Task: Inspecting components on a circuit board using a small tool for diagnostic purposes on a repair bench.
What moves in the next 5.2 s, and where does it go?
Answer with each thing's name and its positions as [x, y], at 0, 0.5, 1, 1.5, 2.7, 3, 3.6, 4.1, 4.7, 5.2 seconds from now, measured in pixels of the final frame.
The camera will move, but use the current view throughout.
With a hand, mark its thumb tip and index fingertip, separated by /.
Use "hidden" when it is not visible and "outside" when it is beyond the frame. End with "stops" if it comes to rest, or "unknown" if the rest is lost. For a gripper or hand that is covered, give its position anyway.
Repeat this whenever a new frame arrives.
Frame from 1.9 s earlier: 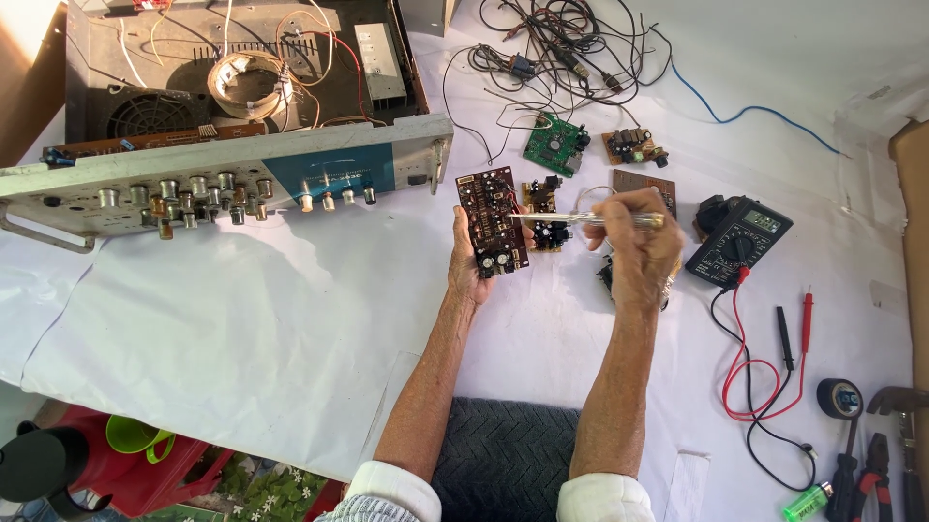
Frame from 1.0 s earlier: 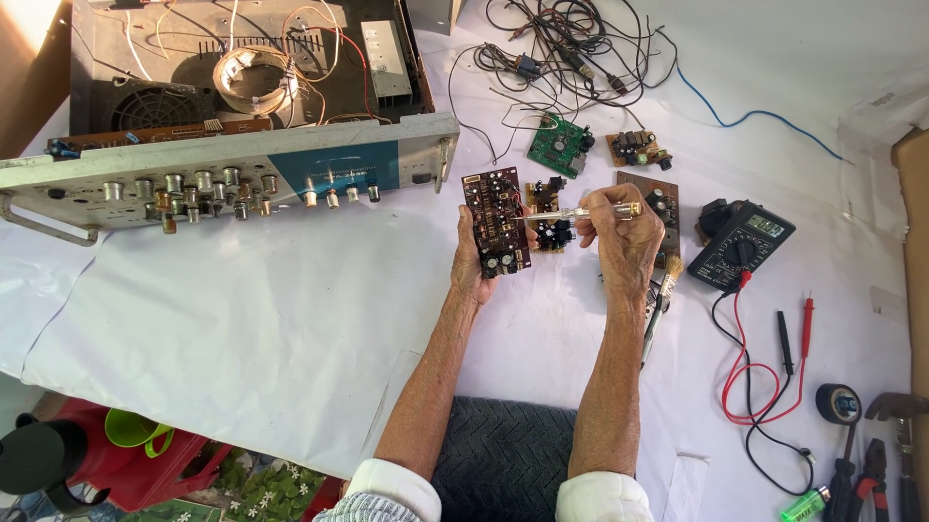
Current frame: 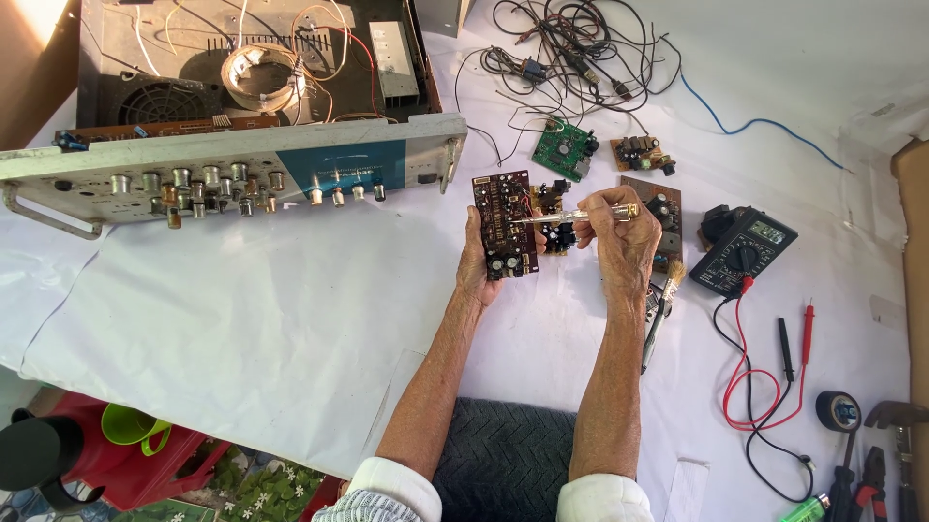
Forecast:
clear tester screwdriver with brass cap: [578, 216] [581, 224] [594, 241] [601, 249] [597, 205] [596, 203] [600, 203] [591, 208] stops
right hand: [591, 197]/[583, 209] [599, 199]/[588, 213] [605, 205]/[595, 227] [622, 207]/[610, 232] [602, 200]/[600, 201] [599, 200]/[595, 196] [597, 199]/[593, 194] [594, 202]/[588, 200] [594, 201]/[591, 198] [605, 197]/[603, 201]

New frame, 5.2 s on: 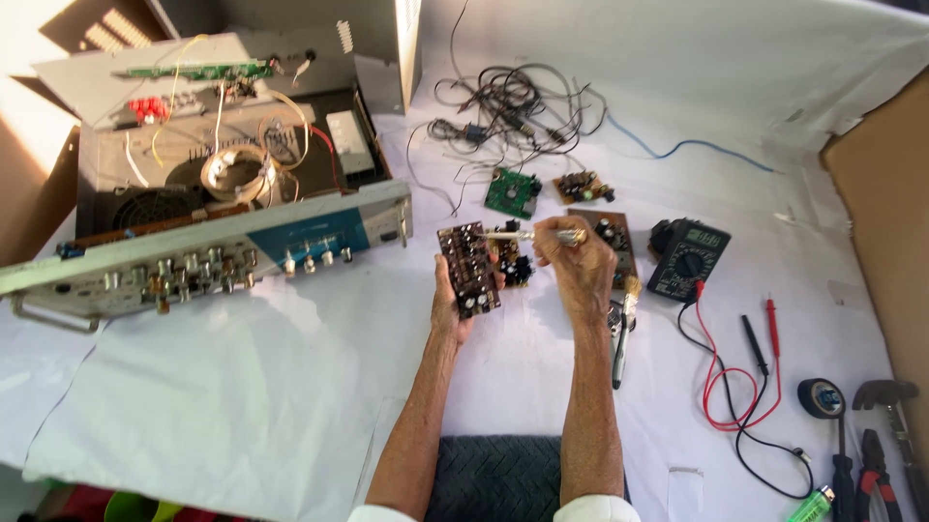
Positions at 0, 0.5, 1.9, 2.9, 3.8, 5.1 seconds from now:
clear tester screwdriver with brass cap: [531, 235] [530, 239] [498, 251] [505, 250] [498, 256] [492, 256]
left hand: [439, 249]/[486, 238] [443, 252]/[480, 236] [460, 251]/[473, 232] stops
right hand: [541, 224]/[543, 228] [533, 227]/[535, 231] [486, 248]/[489, 252] [494, 244]/[496, 248] [484, 256]/[489, 259] [478, 255]/[482, 257]

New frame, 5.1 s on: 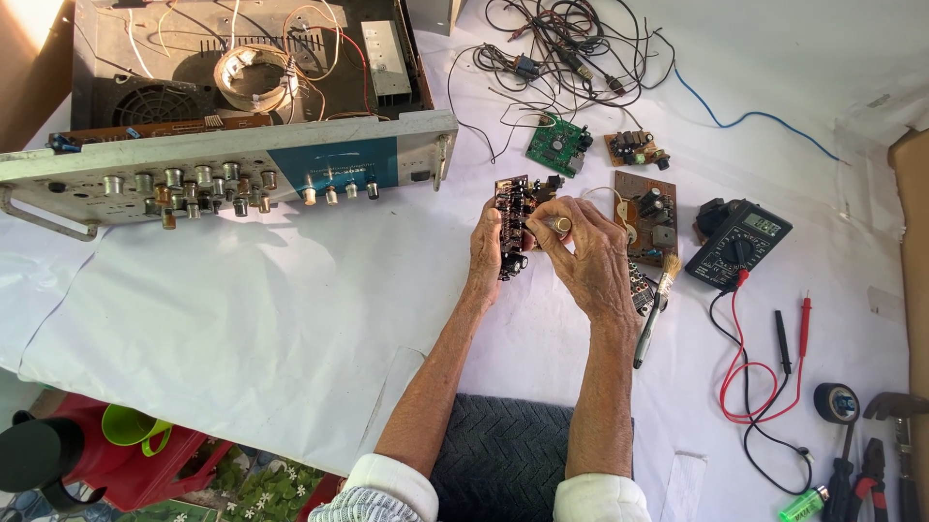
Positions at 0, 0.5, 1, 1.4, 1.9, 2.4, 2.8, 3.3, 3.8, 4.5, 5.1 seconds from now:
clear tester screwdriver with brass cap: [541, 222] [541, 224] [541, 224] [554, 223] [553, 228] [544, 231] [544, 231] [540, 229] [542, 226] [553, 239] [551, 237]
left hand: [494, 208]/[511, 191] [492, 209]/[509, 194] [489, 209]/[506, 192] [483, 209]/[503, 193] [479, 208]/[512, 194] [464, 203]/[521, 201] [466, 202]/[523, 202] [471, 200]/[520, 197] [466, 213]/[524, 213] [463, 207]/[519, 200] [472, 209]/[515, 197]
right hand: [526, 219]/[530, 222] [527, 219]/[533, 223] [526, 220]/[533, 223] [544, 212]/[546, 214] [542, 217]/[548, 225] [532, 219]/[538, 229] [530, 220]/[535, 229] [530, 217]/[532, 227] [537, 214]/[539, 222] [550, 216]/[555, 228] [540, 221]/[547, 232]

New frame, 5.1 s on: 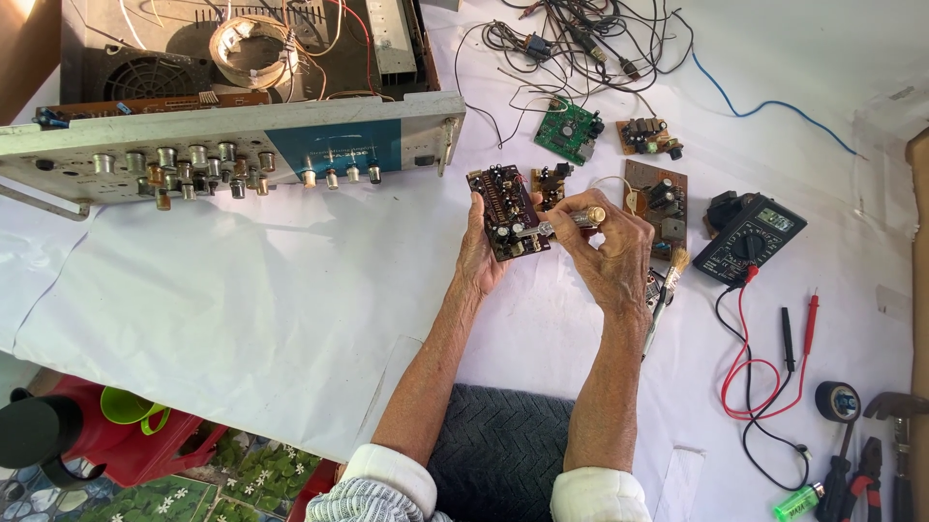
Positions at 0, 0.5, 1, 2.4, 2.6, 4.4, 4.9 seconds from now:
clear tester screwdriver with brass cap: [560, 225] [571, 224] [580, 220] hidden [498, 442] hidden [605, 249]
left hand: [477, 193]/[522, 181] [480, 192]/[523, 180] [462, 192]/[529, 181] [465, 188]/[533, 178] [466, 186]/[534, 177] [475, 185]/[523, 172] [466, 191]/[541, 187]
right hand: [550, 208]/[556, 219] [562, 204]/[569, 215] [571, 197]/[578, 209] unknown

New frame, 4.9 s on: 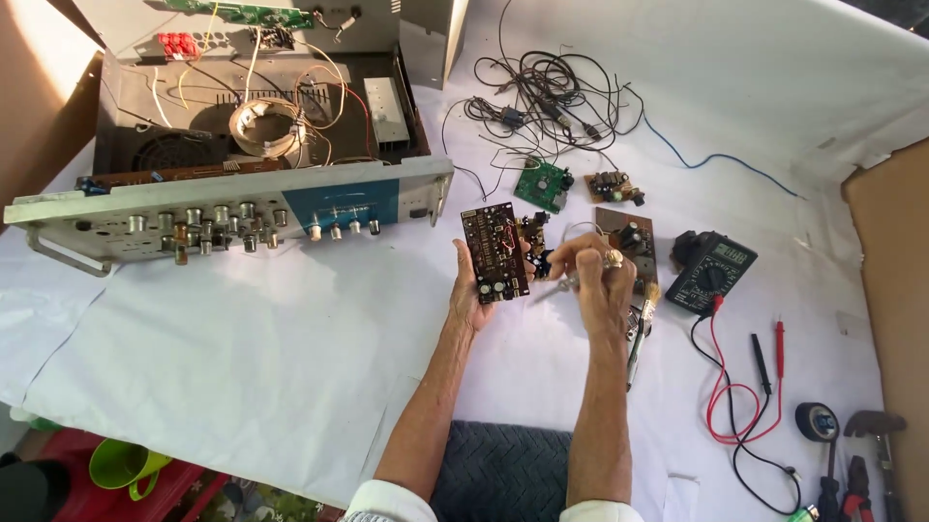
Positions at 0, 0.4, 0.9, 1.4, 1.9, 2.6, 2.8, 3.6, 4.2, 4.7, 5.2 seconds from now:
clear tester screwdriver with brass cap: [575, 278] [595, 254] [554, 267] [541, 269] [557, 258] [603, 213] [602, 222] [584, 226] [592, 238] [583, 250] [563, 248]
left hand: [451, 236]/[517, 230] [448, 236]/[508, 225] [450, 233]/[510, 223] [452, 233]/[508, 228] [454, 233]/[510, 228] [455, 238]/[512, 234] [457, 239]/[514, 235] [444, 237]/[500, 224] [452, 244]/[511, 232] stops
right hand: [581, 239]/[550, 255] [641, 233]/[597, 244] [572, 271]/[574, 263] [560, 253]/[559, 252] [588, 243]/[578, 243] [629, 205]/[621, 203] [629, 213]/[622, 214] [596, 208]/[590, 219] [597, 221]/[591, 229] [590, 231]/[587, 232] [575, 232]/[571, 232]

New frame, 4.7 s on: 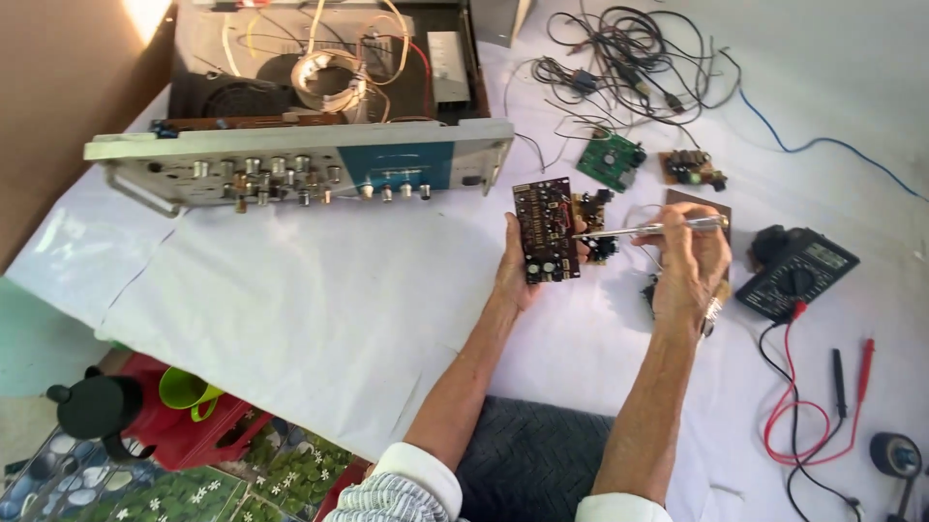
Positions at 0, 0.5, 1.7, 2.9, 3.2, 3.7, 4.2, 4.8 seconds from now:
clear tester screwdriver with brass cap: [650, 229] [627, 225] [629, 230] [618, 232] [627, 229] [618, 233] stops
right hand: [662, 208]/[658, 209] [643, 208]/[638, 208] [643, 209]/[643, 207] [622, 209]/[627, 217] [630, 209]/[633, 219] [609, 219]/[617, 222] stops

